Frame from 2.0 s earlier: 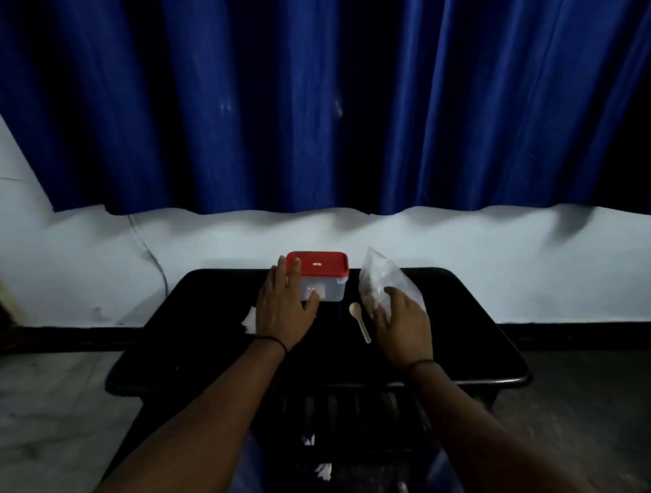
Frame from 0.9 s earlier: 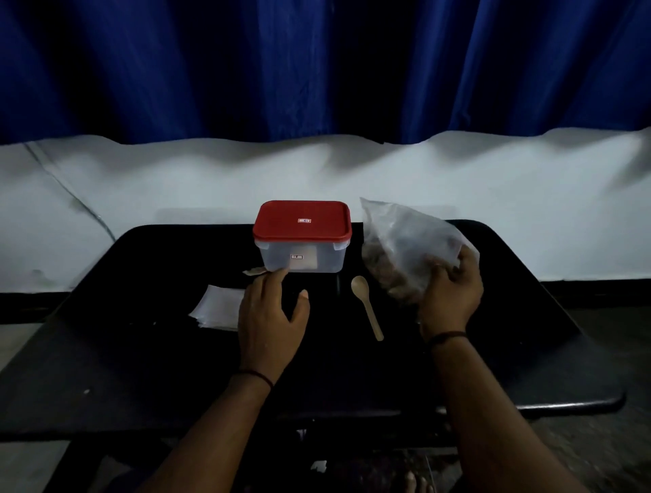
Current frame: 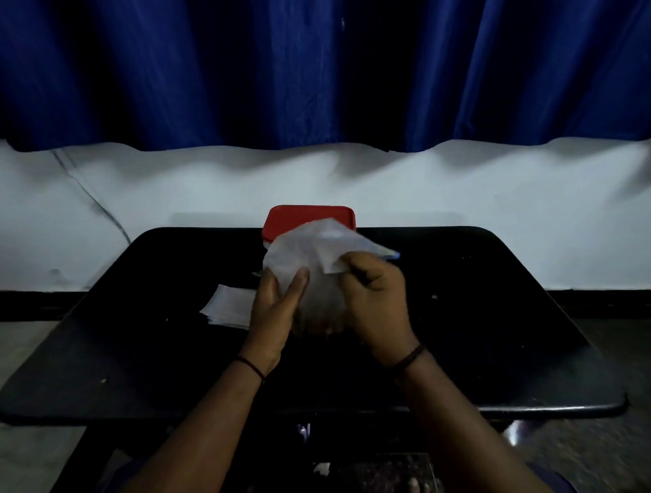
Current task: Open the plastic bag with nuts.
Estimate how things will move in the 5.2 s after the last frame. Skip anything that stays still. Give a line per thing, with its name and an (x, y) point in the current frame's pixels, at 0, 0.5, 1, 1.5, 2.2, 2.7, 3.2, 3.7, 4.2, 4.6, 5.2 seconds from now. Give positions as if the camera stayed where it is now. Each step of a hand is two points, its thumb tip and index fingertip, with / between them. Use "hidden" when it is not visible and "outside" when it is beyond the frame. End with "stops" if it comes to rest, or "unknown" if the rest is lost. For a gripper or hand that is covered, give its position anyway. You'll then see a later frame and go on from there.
clear zip bag of nuts: (319, 274) (313, 294) (309, 311) (311, 309) (321, 307) (318, 302) (320, 280) (336, 260) (334, 292) (334, 285) (336, 269)
small wooden spoon: (372, 313) (372, 313) (372, 313) (380, 294) (441, 301) stops
left hand: (305, 273)/(297, 255) (283, 262)/(283, 252) (300, 281)/(286, 278) (305, 287)/(302, 282) (316, 287)/(317, 278) (316, 260)/(300, 292) (298, 228)/(300, 240) (275, 190)/(266, 205) (313, 195)/(282, 209) (285, 207)/(292, 221) (257, 213)/(257, 198)
right hand: (339, 268)/(322, 260) (340, 305)/(330, 302) (358, 292)/(349, 294) (383, 306)/(393, 310) (352, 271)/(362, 303) (320, 288)/(341, 290) (348, 223)/(356, 230) (399, 187)/(414, 198) (358, 207)/(399, 225) (374, 213)/(380, 218) (409, 219)/(400, 196)

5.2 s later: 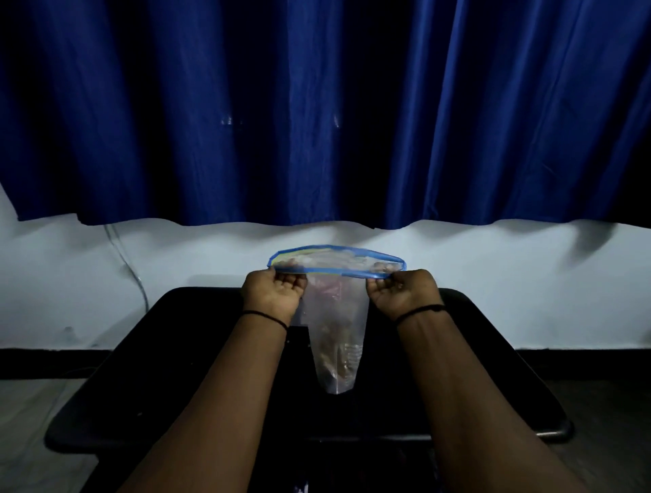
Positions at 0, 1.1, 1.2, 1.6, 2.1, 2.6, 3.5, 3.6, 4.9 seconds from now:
clear zip bag of nuts: (337, 313) (334, 332) (335, 333) (334, 328) (335, 331) (327, 326) (318, 329) (319, 329) (329, 343)
left hand: (281, 272)/(283, 262) (278, 268)/(283, 271) (278, 273)/(278, 273) (296, 258)/(305, 267) (296, 262)/(296, 287) (304, 294)/(307, 295) (286, 283)/(294, 292) (287, 278)/(293, 284) (305, 289)/(313, 289)
right hand: (386, 277)/(379, 262) (386, 275)/(392, 268) (390, 276)/(396, 273) (386, 274)/(386, 284) (383, 283)/(380, 297) (361, 295)/(356, 296) (382, 263)/(380, 278) (359, 262)/(377, 290) (343, 295)/(347, 290)

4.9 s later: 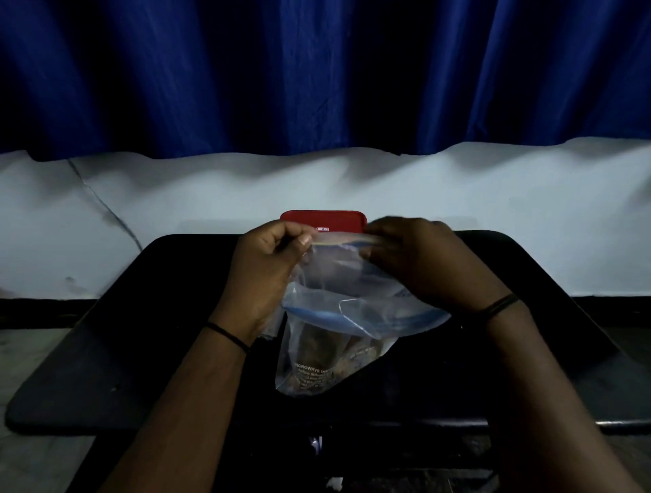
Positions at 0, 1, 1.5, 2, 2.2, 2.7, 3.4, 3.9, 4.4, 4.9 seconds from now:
clear zip bag of nuts: (341, 313) (364, 304) (359, 298) (358, 304) (365, 305) (375, 302) (349, 306) (345, 319) (358, 304) (358, 302)
left hand: (305, 239)/(317, 239) (333, 267)/(336, 265) (303, 263)/(306, 265) (304, 241)/(314, 251) (300, 223)/(317, 254) (337, 276)/(347, 281) (280, 245)/(303, 259) (300, 232)/(316, 253) (322, 235)/(324, 264) (323, 260)/(326, 274)
right hand: (361, 247)/(366, 239) (351, 224)/(355, 260) (412, 237)/(408, 251) (352, 246)/(358, 251) (367, 228)/(381, 251) (386, 216)/(398, 253) (399, 222)/(368, 240) (365, 234)/(362, 249) (401, 217)/(412, 256) (365, 231)/(385, 260)

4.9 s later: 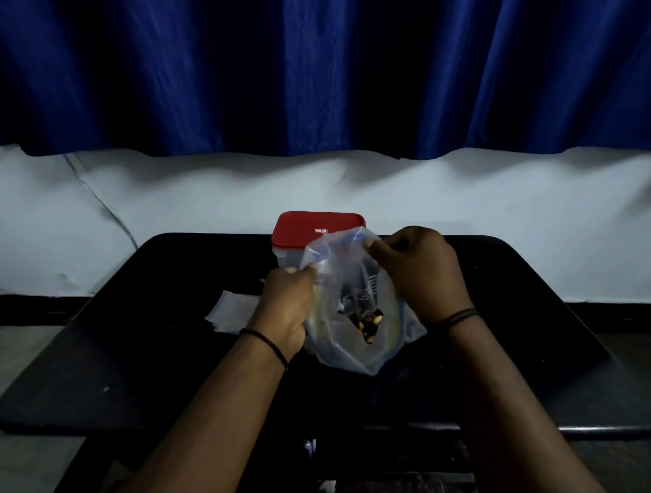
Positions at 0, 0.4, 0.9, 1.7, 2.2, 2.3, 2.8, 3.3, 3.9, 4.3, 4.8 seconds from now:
clear zip bag of nuts: (357, 305) (351, 300) (352, 318) (368, 310) (367, 308) (367, 310) (361, 320) (365, 326) (364, 304) (354, 302) (346, 318)
left hand: (322, 262)/(324, 276) (297, 261)/(290, 266) (293, 263)/(299, 271) (332, 277)/(345, 278) (320, 263)/(337, 271) (308, 260)/(319, 266) (315, 260)/(321, 267) (319, 242)/(334, 253) (335, 264)/(341, 284) (306, 244)/(322, 274) (307, 250)/(315, 270)
right hand: (365, 233)/(385, 263) (406, 236)/(405, 265) (394, 243)/(400, 267) (353, 236)/(367, 268) (385, 230)/(391, 267) (410, 230)/(401, 253) (383, 242)/(383, 256) (354, 245)/(366, 279) (399, 228)/(378, 240) (399, 239)/(399, 250) (411, 260)/(413, 270)

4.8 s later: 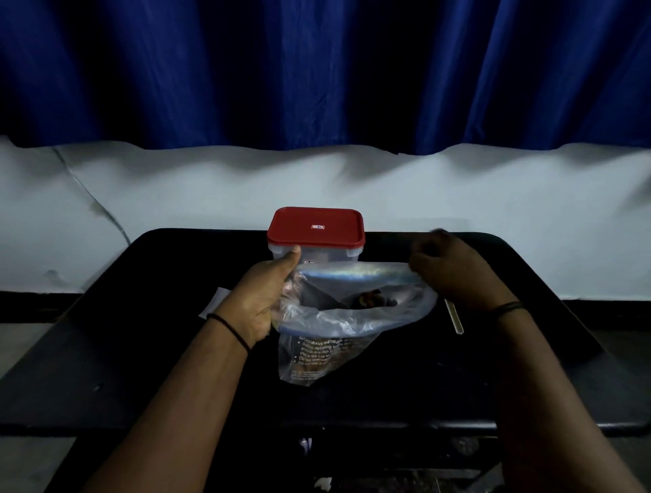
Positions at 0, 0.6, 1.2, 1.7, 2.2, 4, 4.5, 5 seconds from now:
clear zip bag of nuts: (344, 315) (365, 303) (365, 316) (361, 317) (350, 326) (342, 307) (350, 310) (360, 307)
left hand: (304, 246)/(312, 267) (315, 236)/(303, 267) (327, 289)/(337, 289) (289, 268)/(300, 280) (298, 257)/(313, 271) (297, 273)/(304, 276) (309, 257)/(320, 257) (316, 279)/(324, 289)
right hand: (410, 257)/(412, 267) (379, 239)/(392, 266) (364, 271)/(366, 283) (407, 259)/(407, 274) (349, 268)/(352, 273) (415, 271)/(418, 286) (371, 256)/(385, 282) (370, 254)/(382, 282)

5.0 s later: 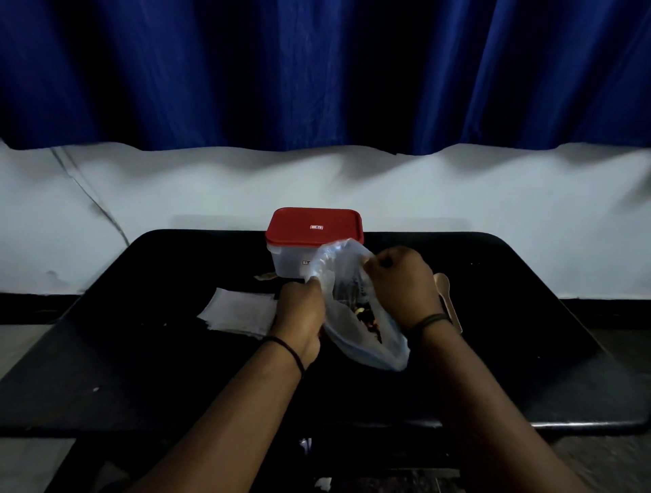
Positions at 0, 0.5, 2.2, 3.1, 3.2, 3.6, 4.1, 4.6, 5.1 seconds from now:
clear zip bag of nuts: (358, 307) (355, 309) (353, 310) (354, 325) (351, 328) (352, 327) (364, 322) (352, 310) (345, 332)
left hand: (314, 280)/(322, 289) (295, 278)/(302, 280) unknown
right hand: (368, 254)/(379, 282) (410, 267)/(411, 282) (369, 252)/(373, 276) (400, 275)/(406, 291) (394, 271)/(395, 282) (354, 259)/(369, 283) (383, 251)/(390, 279) (401, 252)/(402, 274) (348, 278)/(346, 265)

